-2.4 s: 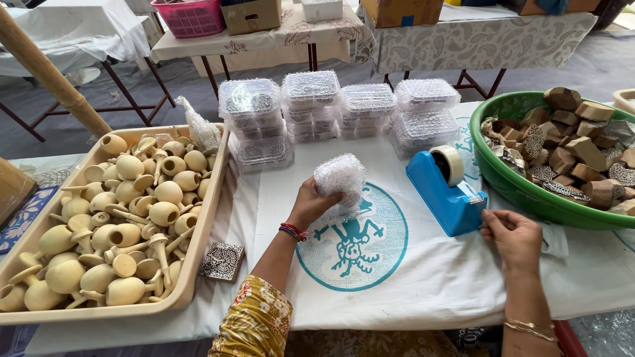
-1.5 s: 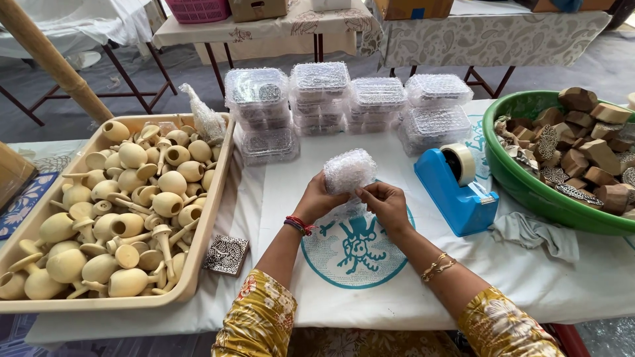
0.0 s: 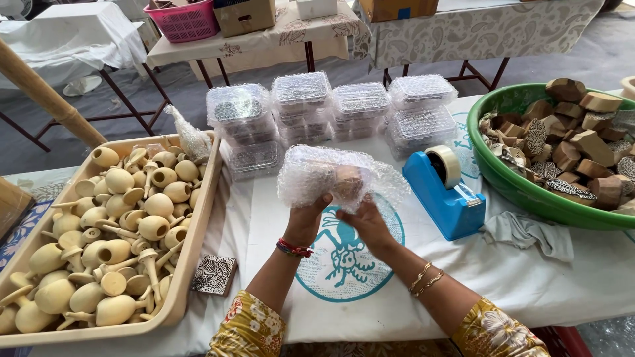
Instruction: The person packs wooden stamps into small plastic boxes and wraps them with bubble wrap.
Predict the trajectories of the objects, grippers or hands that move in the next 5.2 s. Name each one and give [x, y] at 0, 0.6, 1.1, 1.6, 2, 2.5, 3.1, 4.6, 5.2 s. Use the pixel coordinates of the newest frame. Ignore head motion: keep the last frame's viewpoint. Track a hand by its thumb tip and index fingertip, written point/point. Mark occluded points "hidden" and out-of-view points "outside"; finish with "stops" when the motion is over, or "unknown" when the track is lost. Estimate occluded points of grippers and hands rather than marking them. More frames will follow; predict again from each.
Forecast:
bubble-wrapped plastic box of stamps: [332, 178] [375, 173] [349, 186] [343, 194] [340, 192] [340, 183] [330, 191] [333, 199] [337, 210]
left hand: [326, 197]/[321, 174] [362, 241]/[364, 220] [344, 199]/[337, 174] [331, 184]/[334, 180] [334, 185]/[336, 179] [354, 200]/[345, 182] [331, 191]/[326, 172] [326, 192]/[331, 183] [339, 203]/[339, 176]
right hand: [337, 216]/[338, 199] [374, 186]/[389, 161] [361, 196]/[382, 160] [390, 180]/[387, 157] [360, 191]/[353, 182] [357, 176]/[352, 178] [345, 194]/[338, 187] [343, 187]/[342, 187] [348, 195]/[342, 180]

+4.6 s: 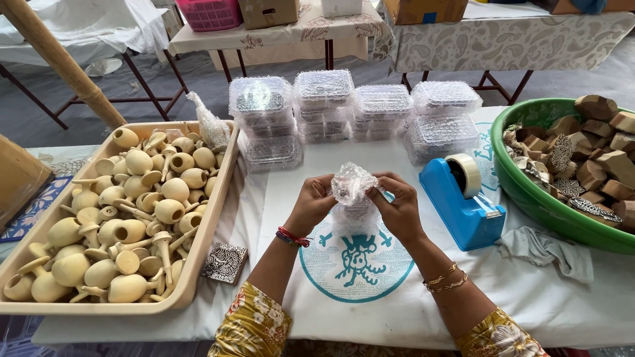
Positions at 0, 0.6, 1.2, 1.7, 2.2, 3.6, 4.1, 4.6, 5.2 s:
bubble-wrapped plastic box of stamps: [353, 200] [357, 211] [357, 208] [358, 207] [358, 203] [358, 199] [359, 191] [361, 190] [364, 196]
left hand: [347, 192]/[352, 184] [360, 205]/[362, 177] [356, 200]/[361, 192] [345, 182]/[350, 167] [364, 203]/[360, 177] [363, 202]/[357, 181] [364, 204]/[360, 178] [362, 209]/[361, 178] [363, 209]/[360, 178]
right hand: [365, 189]/[364, 189] [368, 198]/[364, 182] [371, 191]/[365, 182] [371, 195]/[368, 195] [380, 190]/[371, 174] [386, 244]/[367, 233] [364, 215]/[369, 209] [369, 209]/[380, 201] [488, 191]/[496, 192]

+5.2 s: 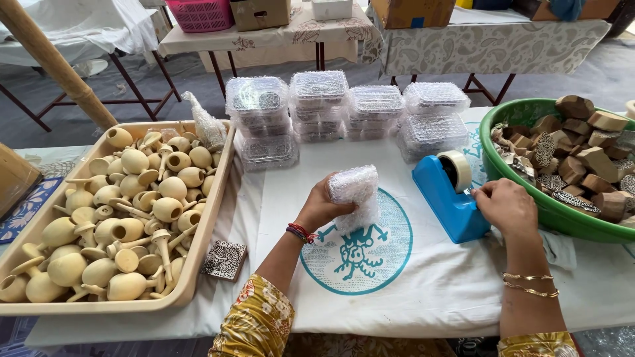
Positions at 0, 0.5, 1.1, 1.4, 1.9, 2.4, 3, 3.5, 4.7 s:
strip of clear tape: [468, 191] [475, 189] [485, 210] [461, 223] [363, 200] [363, 204] [361, 204] [357, 207] hidden
left hand: [355, 208]/[351, 178] [354, 207]/[350, 177] [356, 207]/[349, 175] [355, 206]/[349, 176] [356, 206]/[348, 177] [356, 207]/[349, 178] [358, 211]/[352, 181] [356, 209]/[350, 178] [329, 175]/[332, 165]
right hand: [474, 189]/[481, 190] [484, 187]/[482, 191] [489, 216]/[493, 222] [460, 226]/[459, 229] [364, 201]/[364, 205] [365, 206]/[366, 212] [361, 205]/[366, 213] [357, 211]/[369, 218] [354, 203]/[360, 189]

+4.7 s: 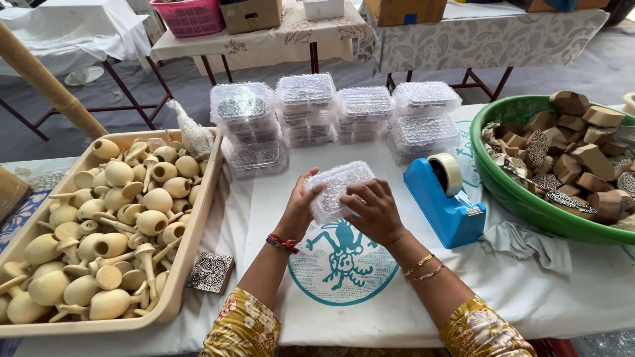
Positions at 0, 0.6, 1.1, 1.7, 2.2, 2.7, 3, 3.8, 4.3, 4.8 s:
bubble-wrapped plastic box of stamps: [340, 190] [345, 202] [345, 208] [346, 208] [346, 208] [342, 200] [338, 205] [339, 207] [337, 194] [323, 189]
left hand: [313, 182]/[319, 171] [327, 197]/[322, 181] [320, 185]/[321, 191] [333, 189]/[333, 196] [334, 188]/[331, 196] [325, 182]/[320, 187] [319, 178]/[317, 198] [322, 180]/[311, 187] [315, 181]/[310, 203] [303, 173]/[303, 189]
right hand: [341, 210]/[346, 196] [368, 181]/[357, 181] [357, 187]/[354, 194] [357, 187]/[354, 196] [359, 184]/[358, 195] [357, 186]/[357, 191] [349, 190]/[353, 197] [354, 189]/[355, 195] [350, 174]/[349, 179] [330, 171]/[331, 174]

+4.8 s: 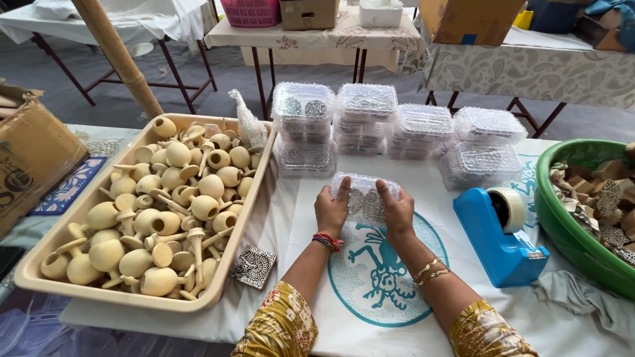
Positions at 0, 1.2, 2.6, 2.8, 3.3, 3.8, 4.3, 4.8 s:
bubble-wrapped plastic box of stamps: [364, 198] [356, 160] stops
paisley wooden stamp: hidden hidden hidden hidden hidden hidden [619, 171] [378, 232]
round wooden stamp: hidden hidden hidden hidden hidden hidden [620, 206] [397, 242]
left hand: [349, 179]/[344, 195] [357, 194]/[341, 180] [369, 204]/[362, 198] [369, 207]/[363, 201] [367, 209]/[364, 206] [369, 207]/[366, 203] stops
right hand: [379, 182]/[377, 186] [369, 141]/[387, 159] [565, 172]/[585, 154] [594, 227]/[613, 208] outside outside [629, 184]/[627, 168] [394, 241]/[390, 225]

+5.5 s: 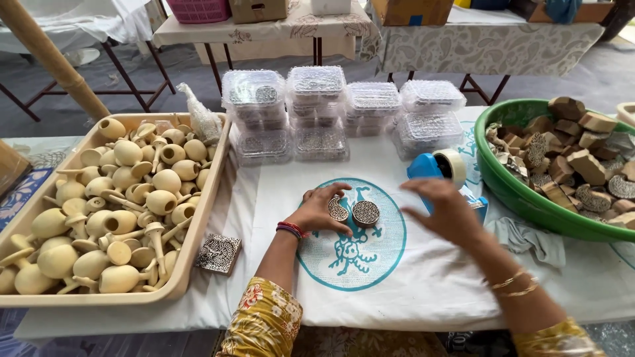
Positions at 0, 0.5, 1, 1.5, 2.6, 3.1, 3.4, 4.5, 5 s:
paisley wooden stamp: [337, 210] [335, 203] [331, 205] [331, 204] [337, 207] [337, 204] [327, 199] [331, 201] hidden
round wooden stamp: [365, 213] [365, 213] [365, 213] [365, 213] [365, 213] [365, 213] [365, 213] [582, 189] [587, 203]
leaf-shaped wooden stamp: hidden hidden hidden hidden [565, 172] [413, 174] [349, 183] [347, 198] [347, 200]
left hand: [349, 235]/[349, 189] [351, 215]/[345, 191] [346, 199]/[340, 192] [348, 202]/[342, 193] [345, 226]/[348, 197] [344, 228]/[346, 178] [336, 215]/[336, 175] [356, 222]/[343, 176] [353, 219]/[346, 186]
right hand: [402, 213]/[401, 188] [618, 162]/[624, 153] [559, 138]/[575, 120] [555, 192]/[559, 183] [554, 201]/[559, 177] [429, 189]/[429, 175] [357, 200]/[357, 191] [545, 199]/[557, 193] [523, 246]/[537, 232]

